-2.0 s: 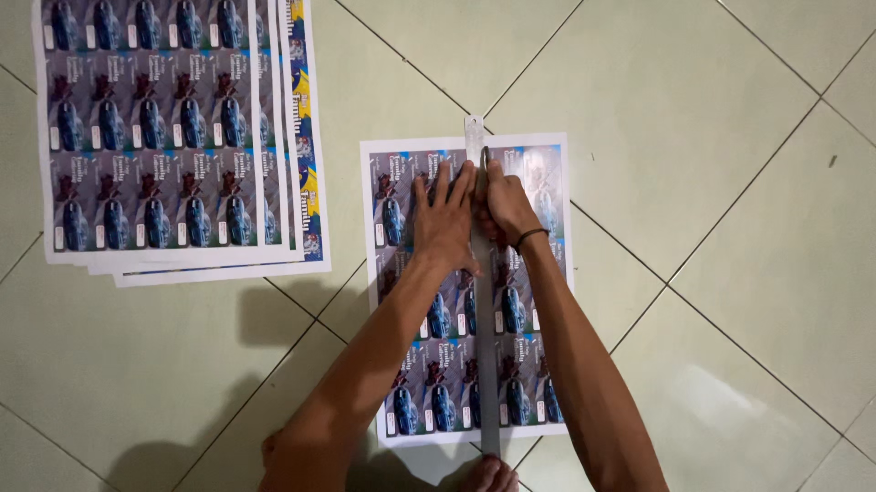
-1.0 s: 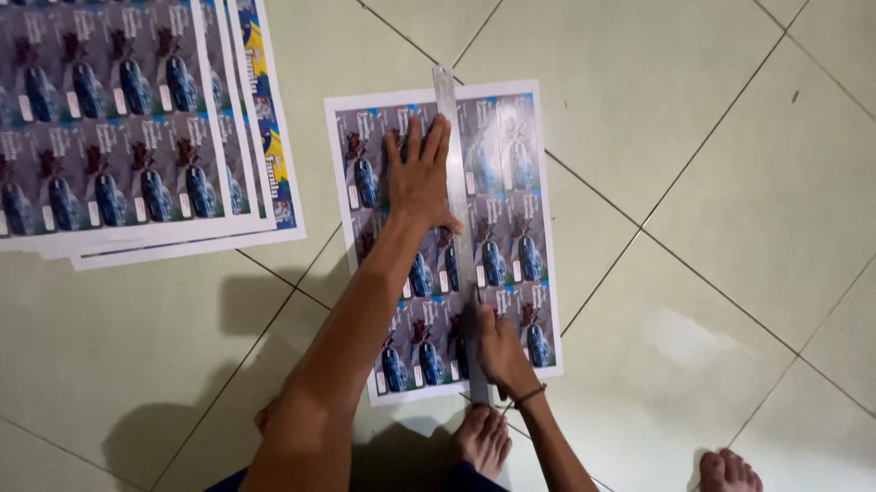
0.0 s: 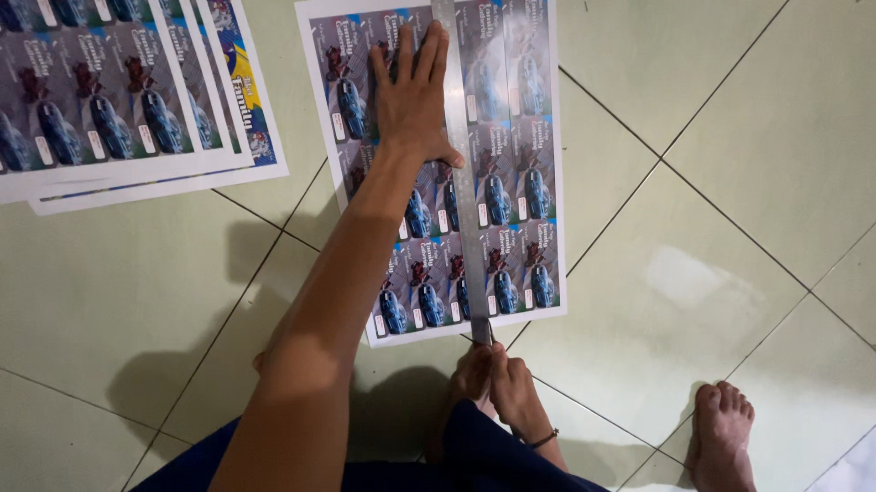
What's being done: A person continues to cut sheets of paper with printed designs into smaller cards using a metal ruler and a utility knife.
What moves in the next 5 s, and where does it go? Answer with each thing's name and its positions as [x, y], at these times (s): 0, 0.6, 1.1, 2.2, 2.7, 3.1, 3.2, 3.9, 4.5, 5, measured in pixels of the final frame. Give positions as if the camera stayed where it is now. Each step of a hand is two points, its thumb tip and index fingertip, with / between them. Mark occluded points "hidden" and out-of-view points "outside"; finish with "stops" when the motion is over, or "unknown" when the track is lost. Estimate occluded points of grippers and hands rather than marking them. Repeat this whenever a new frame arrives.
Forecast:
long metal ruler: [461, 159] [460, 169] [465, 178] [465, 171] [460, 157] [460, 159] [461, 158] [462, 160] [462, 165] [499, 152]
red utility knife: [494, 353] [514, 218] [467, 40] [476, 177] [491, 315] [492, 339] [492, 343] [495, 352] [499, 303] [547, 309]
left hand: [461, 171]/[447, 42] [472, 180]/[447, 39] [464, 176]/[449, 43] [463, 176]/[449, 45] [463, 176]/[447, 44] [462, 175]/[446, 44] [462, 174]/[446, 44] [462, 175]/[447, 44] [465, 170]/[449, 41] [449, 114]/outside
right hand: [497, 354]/[478, 392] [520, 206]/[502, 276] [469, 31]/[454, 83] [475, 168]/[467, 219] [493, 309]/[497, 350] [493, 334]/[496, 380] [493, 340]/[494, 385] [498, 352]/[477, 401] [471, 323]/[494, 333] [518, 313]/[528, 322]

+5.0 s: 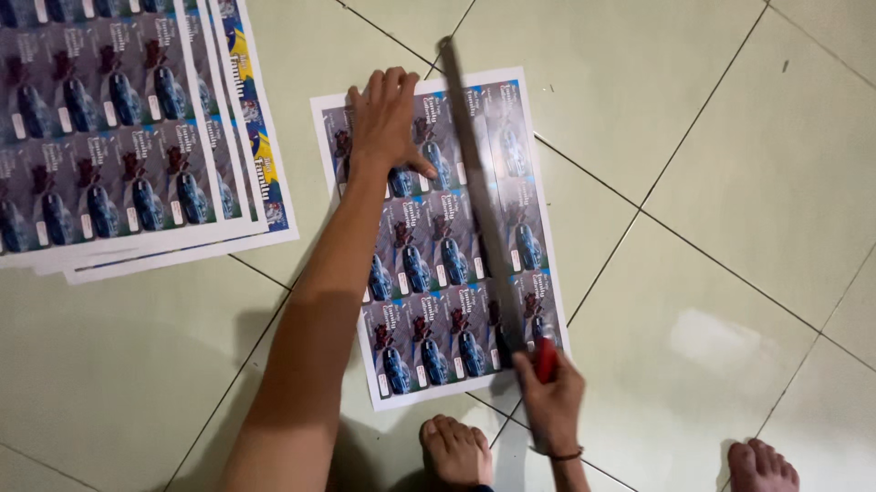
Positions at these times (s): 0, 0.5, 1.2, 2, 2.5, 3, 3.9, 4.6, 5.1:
long metal ruler: [483, 209] [604, 236] [610, 227] [610, 227] [605, 232] [593, 231] [460, 214] [453, 189] [455, 195]
red utility knife: [545, 358] [613, 361] [593, 364] [559, 346] [613, 354] [597, 360] [500, 342] [501, 350] [502, 368]
sheet printed with blue car cards: [441, 235] [451, 238] [458, 232] [459, 234] [434, 183] [439, 176] stops
left hand: [438, 180]/[417, 88] [489, 136]/[438, 93] [465, 124]/[454, 86] [503, 326]/[503, 297] [482, 263]/[475, 210] [475, 244]/[472, 198] [471, 240]/[459, 190] stops
right hand: [516, 363]/[527, 373] [589, 358]/[595, 373] [560, 356]/[579, 353] [517, 351]/[554, 348] [587, 352]/[610, 366] [562, 344]/[589, 329] [476, 346]/[502, 319] [478, 350]/[500, 342] [480, 369]/[499, 354]

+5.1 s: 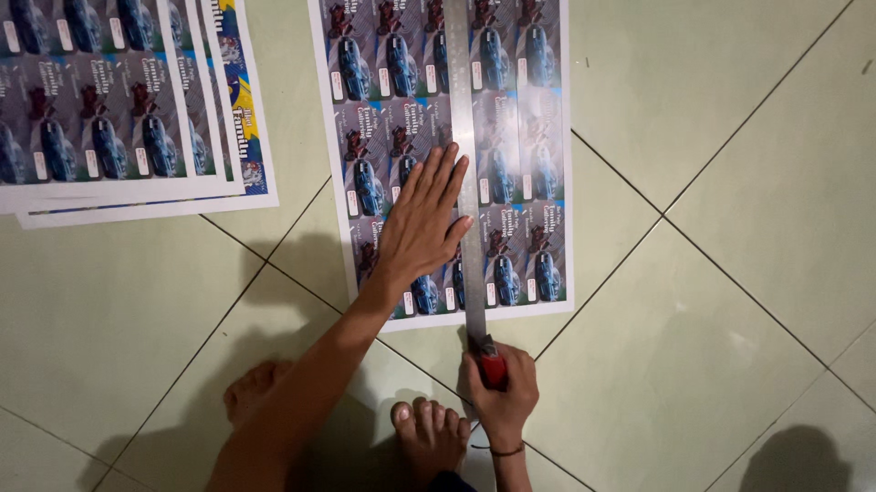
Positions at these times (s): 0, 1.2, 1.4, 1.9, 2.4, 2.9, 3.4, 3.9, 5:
red utility knife: [493, 366] [494, 363] [494, 364] [494, 365] [494, 364] [494, 363] [515, 282] [493, 262] [505, 366]
left hand: [474, 222]/[467, 167] [471, 220]/[468, 164] [472, 219]/[467, 166] [473, 219]/[468, 165] [474, 219]/[468, 166] [476, 221]/[469, 165] [476, 279]/[471, 166] [454, 266]/[472, 165] [478, 277]/[468, 168]
right hand: [468, 364]/[492, 352] [470, 364]/[492, 352] [470, 365]/[494, 351] [470, 366]/[494, 351] [472, 364]/[492, 351] [471, 364]/[494, 351] [529, 263]/[495, 294] [496, 237]/[470, 276] [503, 332]/[502, 393]

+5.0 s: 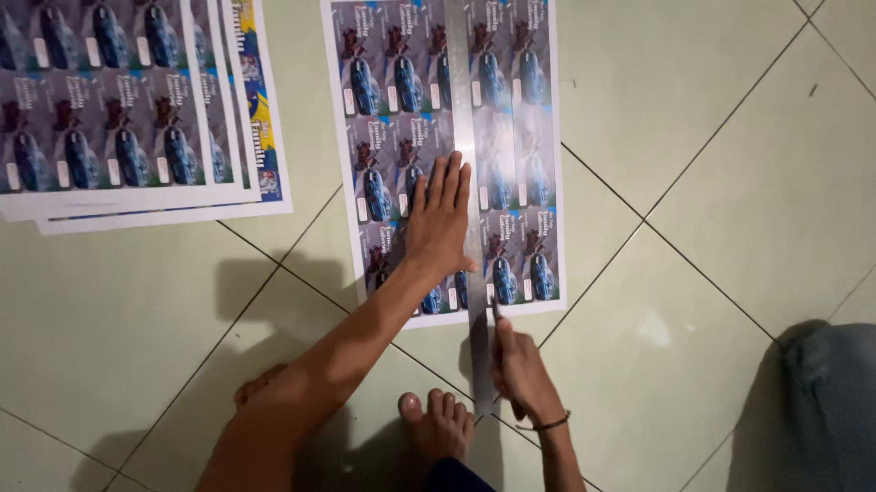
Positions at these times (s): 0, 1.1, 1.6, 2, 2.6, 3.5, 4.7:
long metal ruler: [467, 179] [470, 200] [462, 207] stops
red utility knife: [505, 353] [498, 290] [508, 326] [514, 328] [523, 322] [522, 299] [502, 300]
left hand: [477, 275]/[468, 174] [466, 270]/[470, 173] [472, 268]/[467, 177] [486, 241]/[481, 188] [518, 282]/[520, 276] [513, 292]/[519, 303] [498, 300]/[508, 300]
right hand: [503, 322]/[503, 378] [484, 259]/[477, 299] [493, 320]/[499, 348] [522, 320]/[496, 316] [520, 326]/[512, 334] [522, 332]/[537, 329] [512, 339]/[519, 321]

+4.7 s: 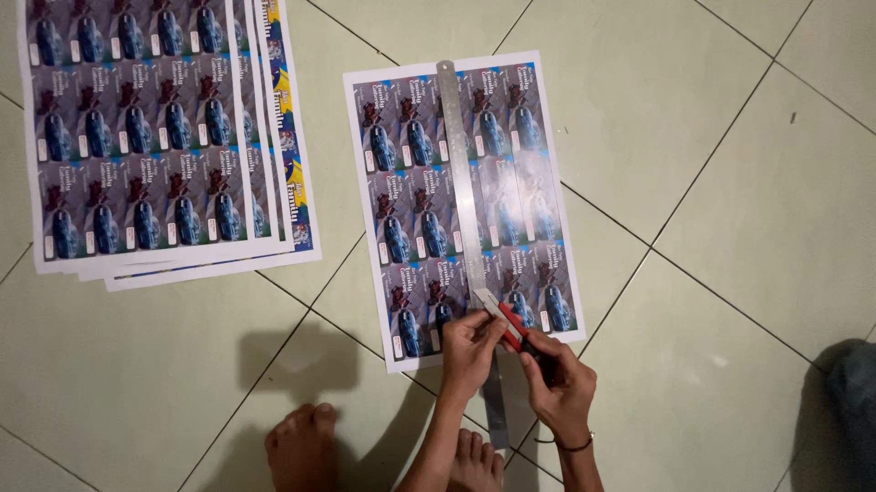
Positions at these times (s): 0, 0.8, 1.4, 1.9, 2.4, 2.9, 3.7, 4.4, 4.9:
red utility knife: [513, 327] [524, 325] [526, 325] [523, 325] [525, 326] stops
left hand: [508, 326]/[519, 326] [518, 325]/[528, 334] [525, 328]/[531, 317] [522, 329]/[531, 321] [525, 332]/[533, 323] [533, 335]/[540, 326] [528, 332]/[528, 348] [528, 333]/[528, 347] [530, 333]/[537, 329]
right hand: [526, 364]/[531, 346] [534, 362]/[544, 349] [541, 362]/[555, 343] [540, 365]/[548, 344] [542, 368]/[547, 346] [543, 367]/[564, 345] [547, 365]/[552, 348] [545, 366]/[551, 345] [548, 369]/[558, 350]

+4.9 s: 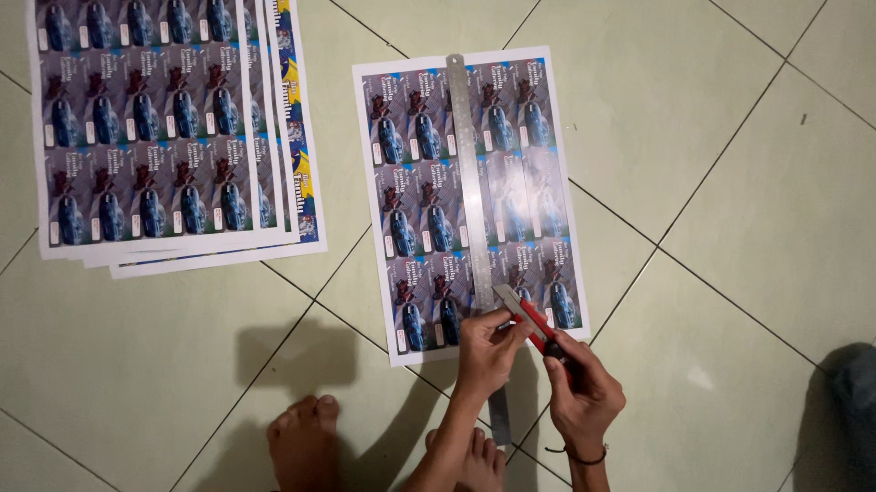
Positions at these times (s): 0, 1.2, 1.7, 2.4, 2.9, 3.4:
red utility knife: [535, 324] [530, 324] [525, 323] [518, 313] [605, 226] [605, 167]
left hand: [534, 328]/[541, 325] [532, 331]/[530, 350] [526, 328]/[533, 327] [518, 317]/[526, 313] [508, 257]/[498, 237] [492, 235]/[486, 219]
right hand: [552, 365]/[561, 346] [547, 363]/[549, 353] [550, 364]/[544, 345] [531, 350]/[534, 343] [610, 222]/[595, 241] [604, 160]/[610, 186]

